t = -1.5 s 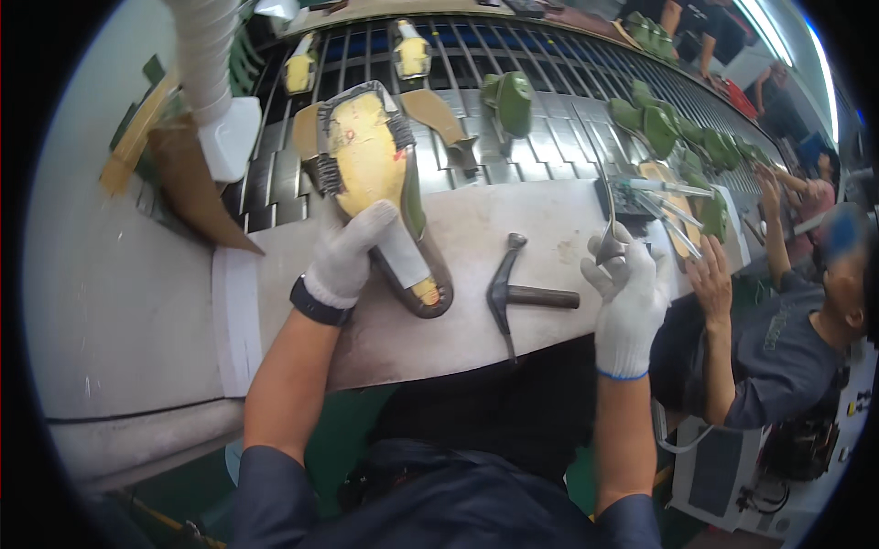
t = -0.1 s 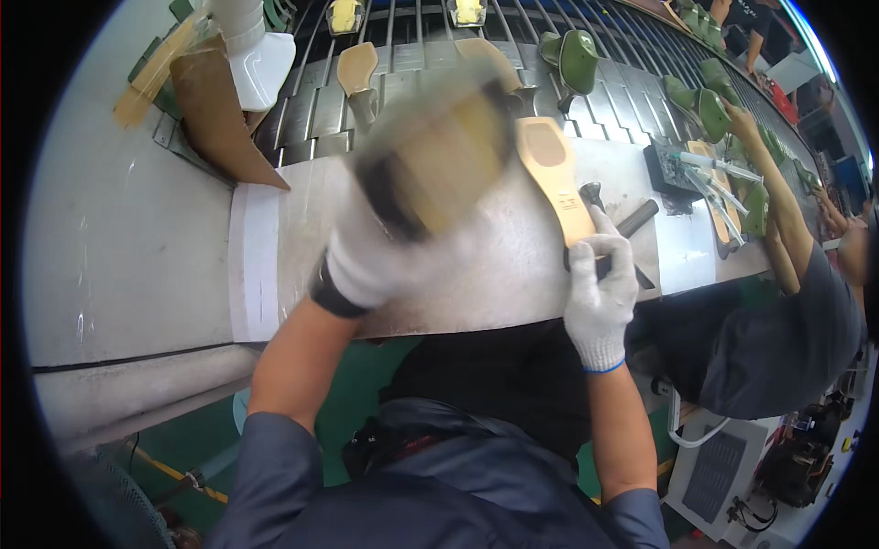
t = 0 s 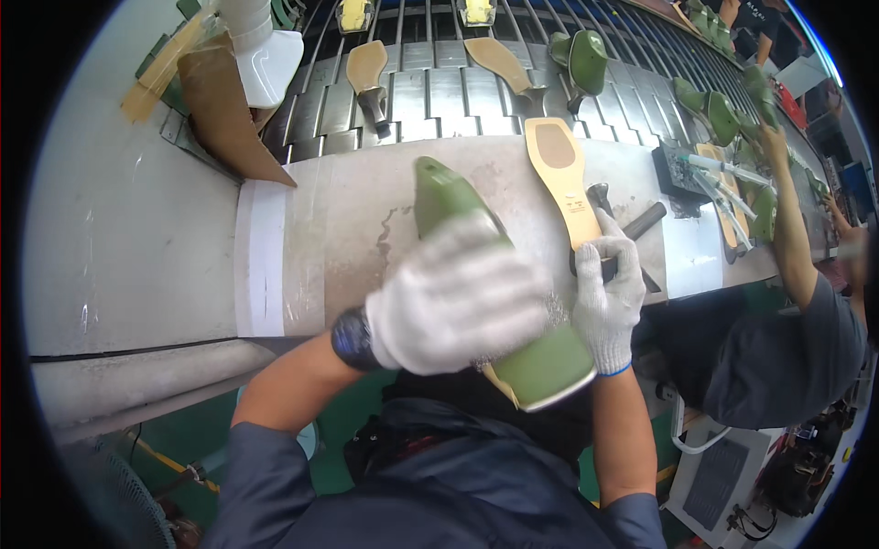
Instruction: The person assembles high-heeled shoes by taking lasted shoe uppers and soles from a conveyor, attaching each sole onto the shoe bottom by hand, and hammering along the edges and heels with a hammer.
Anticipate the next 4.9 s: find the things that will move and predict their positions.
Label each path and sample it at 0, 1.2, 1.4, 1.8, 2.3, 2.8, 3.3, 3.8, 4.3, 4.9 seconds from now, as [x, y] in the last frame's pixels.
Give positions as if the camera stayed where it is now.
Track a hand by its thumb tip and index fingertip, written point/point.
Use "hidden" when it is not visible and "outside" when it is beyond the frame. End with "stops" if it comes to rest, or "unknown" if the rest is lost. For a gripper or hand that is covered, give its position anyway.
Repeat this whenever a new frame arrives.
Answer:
green lasted shoe upper with silver straps: [497, 281] [488, 287] [487, 289] [480, 285] [463, 253] [448, 233] [377, 234] [359, 250] [409, 261] [400, 272]
tan sole with high heel: [567, 189] [558, 185] [560, 189] [562, 333] [569, 244] [555, 349] [472, 325] [463, 347] [507, 295] [499, 250]
left hand: [497, 319]/[535, 307] [498, 354]/[517, 353] [500, 356]/[518, 354] [499, 363]/[520, 357] [515, 350]/[527, 263] [458, 175]/[471, 71] [472, 379]/[510, 135] [453, 355]/[508, 155] [308, 28]/[539, 78] [373, 118]/[498, 55]
right hand: [585, 243]/[592, 240] [572, 248]/[578, 245] [579, 256]/[585, 245] [569, 364]/[557, 336] [556, 262]/[548, 248] [553, 357]/[513, 324] [479, 352]/[444, 335] [468, 364]/[431, 361] [523, 297]/[477, 261] [529, 248]/[491, 229]

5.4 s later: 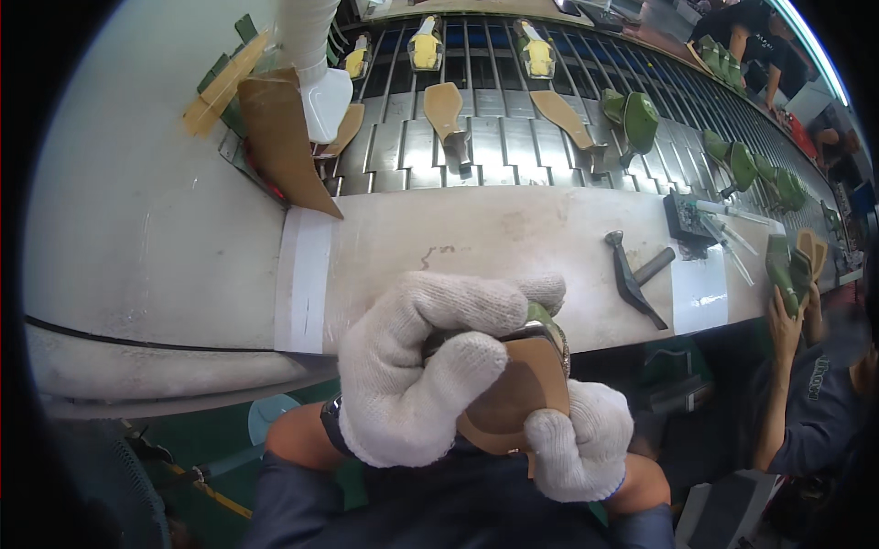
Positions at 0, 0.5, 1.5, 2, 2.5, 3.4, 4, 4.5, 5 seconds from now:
green lasted shoe upper with silver straps: [543, 329] [485, 317] [514, 309] [471, 308] [452, 286] [438, 315] [472, 319] [479, 319] [482, 317]
tan sole with high heel: [519, 395] [444, 374] [555, 349] [501, 303] [480, 309] [467, 325] [509, 323] [519, 324] [521, 323]
left hand: [487, 349]/[495, 306] [421, 267]/[412, 222] [497, 206]/[547, 223] [462, 176]/[488, 189] [428, 176]/[506, 214] [473, 189]/[506, 217] [520, 193]/[537, 206] [533, 217]/[540, 208] [536, 237]/[541, 202]
right hand: [511, 418]/[516, 406] [457, 400]/[476, 384] [589, 327]/[590, 237] [527, 361]/[539, 329] [495, 305]/[483, 264] [486, 258]/[476, 229] [510, 244]/[534, 229] [508, 270]/[526, 244] [508, 275]/[529, 240]

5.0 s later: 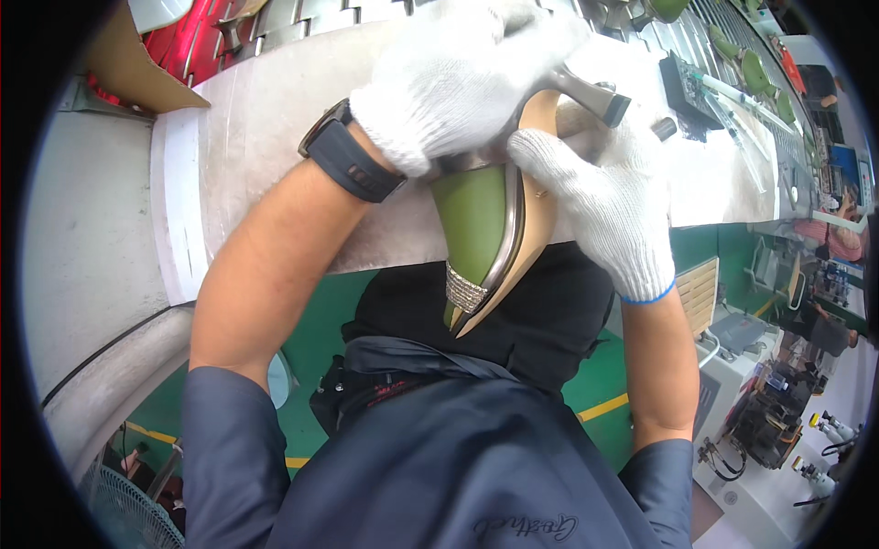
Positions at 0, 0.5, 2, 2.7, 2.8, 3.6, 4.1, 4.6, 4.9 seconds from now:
green lasted shoe upper with silver straps: [474, 199] [470, 139] [484, 141] [510, 143] [507, 138] [507, 148] [496, 145] [471, 152] [487, 139]
tan sole with high heel: [533, 206] [483, 189] [495, 194] [543, 148] [541, 145] [534, 148] [513, 174] [475, 195] [487, 187]
dark cobbler's hammer: [662, 129] [662, 129] [662, 129] [694, 188] [670, 149] [670, 100] [534, 292] [501, 316] [496, 297]
left hand: [556, 84]/[561, 38] [429, 241]/[397, 127] [454, 268]/[442, 144] [484, 191]/[536, 76] [482, 187]/[535, 73] [479, 198]/[534, 84] [462, 218]/[501, 81] [436, 226]/[468, 97] [446, 226]/[472, 97]
right hand: [516, 136]/[537, 89] [509, 192]/[528, 103] [601, 129]/[599, 74] [663, 165]/[657, 127] [626, 122]/[612, 90] [628, 80]/[604, 57] [472, 265]/[495, 216] [445, 298]/[455, 256] [457, 289]/[461, 242]

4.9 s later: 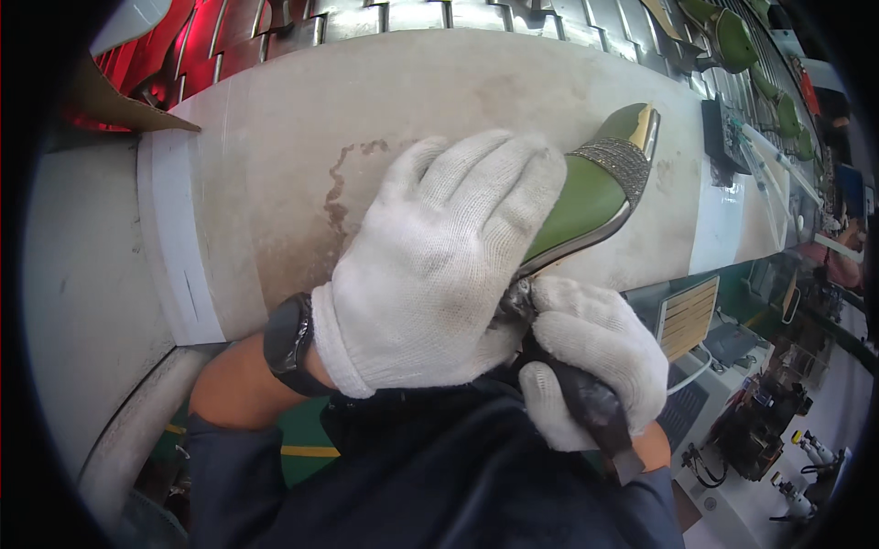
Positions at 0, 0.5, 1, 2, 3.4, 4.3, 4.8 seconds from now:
green lasted shoe upper with silver straps: [570, 206] [577, 203] [583, 48] [577, 415] [469, 248] [469, 251] [464, 254]
tan sole with high heel: [566, 261] [570, 242] [652, 90] [663, 368] [541, 239] [534, 235] [547, 283]
dark cobbler's hammer: [577, 384] [715, 278] [689, 214] [718, 531] [617, 477] [667, 323] [648, 250]
left hand: [509, 288]/[565, 160] [564, 245]/[584, 119] [689, 175]/outside [612, 455]/[671, 508] [510, 339]/[537, 344] [513, 340]/[523, 359] [525, 374]/[542, 388]
right hand: [523, 360]/[540, 322] [675, 251]/[677, 210] [687, 167]/[668, 153] [658, 533]/[702, 524] [556, 458]/[562, 447] [610, 347]/[599, 292] [616, 262]/[600, 209]

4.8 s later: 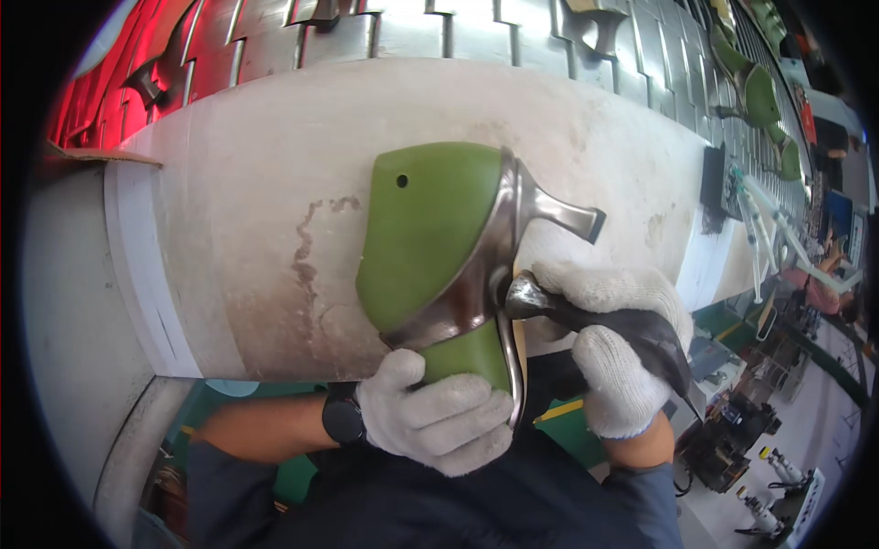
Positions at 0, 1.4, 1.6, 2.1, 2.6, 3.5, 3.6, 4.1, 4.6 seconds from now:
green lasted shoe upper with silver straps: [439, 288] [435, 262] [437, 261] [442, 254] [416, 353] [437, 442] [437, 441] [735, 66] [761, 64]
tan sole with high heel: [519, 323] [508, 305] [513, 307] [512, 308] [434, 468] hidden hidden hidden hidden
dark cobbler's hammer: [618, 327] [600, 420] [565, 466] [611, 445] [645, 293] stops
left hand: [491, 404]/[505, 426] [476, 366]/[494, 385] [480, 374]/[498, 388] [483, 378]/[494, 398] [162, 476]/[257, 419] [402, 496]/[433, 446] [412, 510]/[463, 438] [495, 302]/[496, 204] outside
right hand: [583, 339]/[578, 270] [557, 421]/[557, 383] [537, 467]/[552, 435] [561, 429]/[570, 412] [629, 396]/[508, 347] [454, 449]/[476, 459] [449, 459]/[471, 439] [771, 93]/[760, 81] [615, 51]/[628, 48]

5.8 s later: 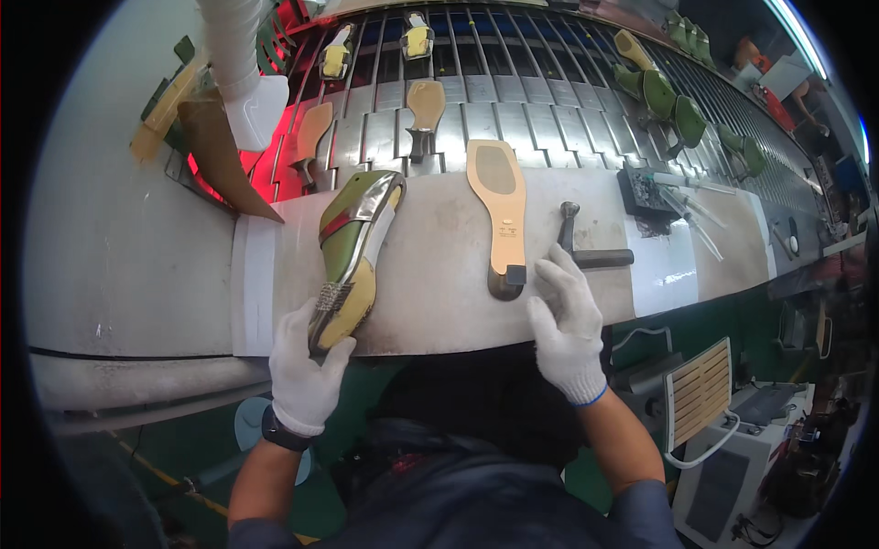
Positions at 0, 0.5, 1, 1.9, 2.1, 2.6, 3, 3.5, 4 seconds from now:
green lasted shoe upper with silver straps: [354, 258] [419, 286] [414, 282] [402, 289] [412, 282] [336, 273] [335, 284] [358, 222] [361, 223]
tan sole with high heel: [501, 213] [480, 220] [506, 261] [536, 228] [565, 244] [547, 272] [516, 320] [531, 287] [516, 281]
left hand: [343, 343]/[312, 286] [433, 374]/[438, 369] [428, 366]/[434, 368] [424, 374]/[434, 368] [439, 377]/[447, 367] [360, 224]/[355, 139] [359, 238]/[366, 151] [296, 130]/[315, 111] [299, 131]/[321, 118]
right hand: [537, 297]/[543, 259] [490, 239]/[491, 277] [541, 330]/[545, 324] [526, 250]/[526, 225] [543, 252]/[543, 233] [551, 273]/[525, 267] [497, 349]/[454, 309] [542, 269]/[522, 263] [524, 273]/[507, 264]

